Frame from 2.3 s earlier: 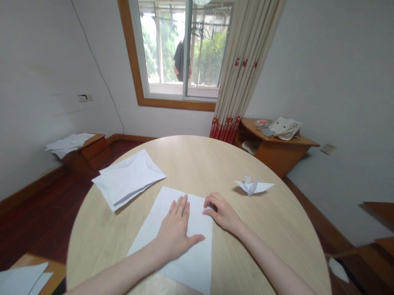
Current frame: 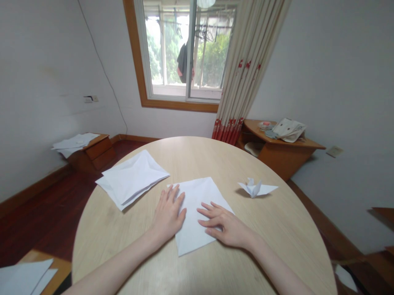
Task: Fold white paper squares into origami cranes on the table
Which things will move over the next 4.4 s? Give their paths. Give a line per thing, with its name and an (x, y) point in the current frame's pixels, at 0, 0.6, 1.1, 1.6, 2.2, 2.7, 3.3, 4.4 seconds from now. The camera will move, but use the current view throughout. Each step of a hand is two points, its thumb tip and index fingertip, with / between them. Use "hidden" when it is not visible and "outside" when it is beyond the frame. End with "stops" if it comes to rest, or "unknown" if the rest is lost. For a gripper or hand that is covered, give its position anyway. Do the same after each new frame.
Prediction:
white paper square: (196, 208) (202, 199) (204, 201) (204, 200) (203, 200) (204, 200) (202, 200) (199, 202)
left hand: (182, 208)/(186, 195) (189, 216)/(194, 216) (195, 233)/(192, 223) (193, 219)/(191, 223) (187, 209)/(189, 212) (191, 216)/(189, 219) (196, 222)/(193, 224) (195, 231)/(204, 221)
right hand: (204, 232)/(195, 225) (203, 226)/(195, 214) (205, 220)/(196, 214) (210, 229)/(196, 222) (214, 224)/(210, 230) (218, 200)/(223, 206) (212, 205)/(208, 194) (208, 209)/(205, 208)

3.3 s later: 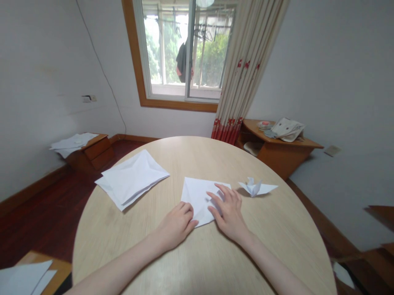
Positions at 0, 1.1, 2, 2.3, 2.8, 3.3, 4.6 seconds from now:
white paper square: (203, 199) (200, 201) (198, 202) (198, 202) (195, 206) (191, 205) (191, 205)
left hand: (197, 221)/(194, 224) (196, 230)/(205, 220) (199, 235)/(204, 221) (198, 235)/(204, 221) (199, 229)/(204, 219) (198, 224)/(201, 215) (195, 223)/(201, 216)
right hand: (213, 205)/(208, 193) (208, 209)/(206, 208) (206, 208)/(205, 210) (206, 207)/(205, 210) (206, 204)/(200, 198) (212, 203)/(208, 190) (211, 216)/(214, 224)

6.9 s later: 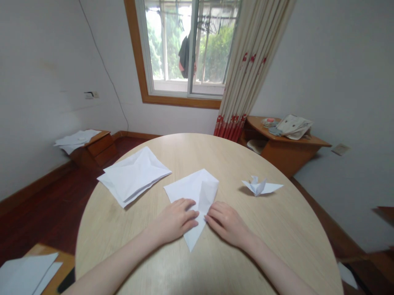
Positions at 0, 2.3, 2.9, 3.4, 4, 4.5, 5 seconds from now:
white paper square: (195, 202) (198, 200) (192, 199) (185, 214) (181, 227) (179, 233) (179, 237)
left hand: (198, 223)/(199, 218) (204, 243)/(210, 219) (201, 221)/(199, 230) (201, 221)/(206, 217) (204, 221)/(196, 231) (204, 235)/(202, 232) (204, 239)/(208, 237)
right hand: (206, 216)/(207, 222) (221, 215)/(214, 216) (218, 210)/(217, 217) (213, 211)/(214, 217) (207, 220)/(213, 229) (207, 225)/(209, 231) (209, 225)/(211, 227)

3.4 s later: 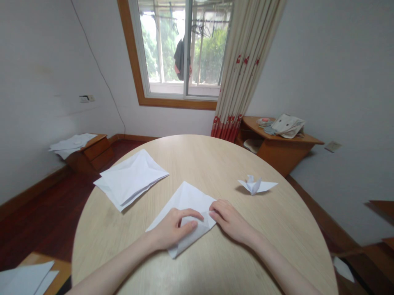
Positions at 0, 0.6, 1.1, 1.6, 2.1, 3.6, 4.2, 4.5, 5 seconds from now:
white paper square: (183, 216) (179, 228) (177, 234) (177, 238) (180, 242) (186, 247) (186, 244) stops
left hand: (198, 222)/(203, 217) (201, 221)/(194, 231) (201, 235)/(199, 233) (201, 239)/(206, 237) (200, 234)/(207, 237) (201, 242)/(208, 233) (201, 238)/(206, 229) stops
right hand: (210, 211)/(212, 217) (205, 220)/(210, 228) (205, 226)/(206, 231) (207, 225)/(209, 227) (208, 223)/(208, 227) (210, 219)/(210, 224) (208, 215)/(204, 215) (210, 212)/(206, 208) (217, 227)/(223, 239)

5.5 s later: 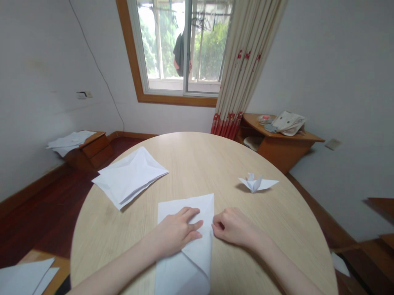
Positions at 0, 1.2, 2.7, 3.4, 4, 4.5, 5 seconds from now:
white paper square: (185, 242) (185, 242) (185, 242) (184, 240) (186, 236) (187, 229) (186, 227)
left hand: (201, 235)/(205, 226) (203, 237)/(205, 227) (201, 236)/(204, 226) (194, 220)/(199, 217) (193, 219)/(199, 213) (196, 228)/(197, 205) (207, 242)/(189, 199)
right hand: (217, 225)/(221, 235) (214, 204)/(220, 213) (215, 194)/(217, 204) (205, 213)/(201, 205) (209, 204)/(205, 206) (205, 214)/(207, 213) (207, 217)/(199, 213)

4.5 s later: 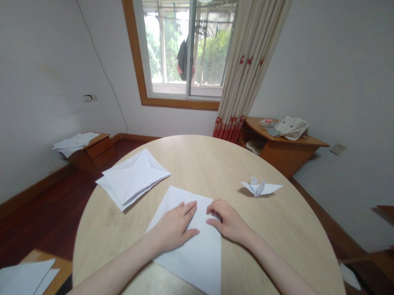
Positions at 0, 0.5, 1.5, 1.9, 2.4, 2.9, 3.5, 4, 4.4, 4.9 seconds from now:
white paper square: (189, 232) (187, 230) (190, 216) (190, 204) (193, 203) (194, 204) (193, 201) (194, 198) (199, 196) (205, 195)
left hand: (198, 231)/(199, 208) (209, 246)/(191, 202) (196, 225)/(192, 201) (187, 215)/(188, 200) (180, 207)/(185, 197) (195, 219)/(198, 204) (197, 224)/(199, 209) (203, 234)/(197, 204) (200, 229)/(201, 212) (193, 217)/(200, 216)
right hand: (208, 217)/(209, 217) (210, 221)/(201, 217) (207, 221)/(204, 206) (205, 221)/(201, 208) (203, 226)/(200, 215) (215, 207)/(205, 198) (210, 214)/(205, 199) (210, 223)/(204, 206) (209, 225)/(207, 210) (208, 229)/(202, 211)

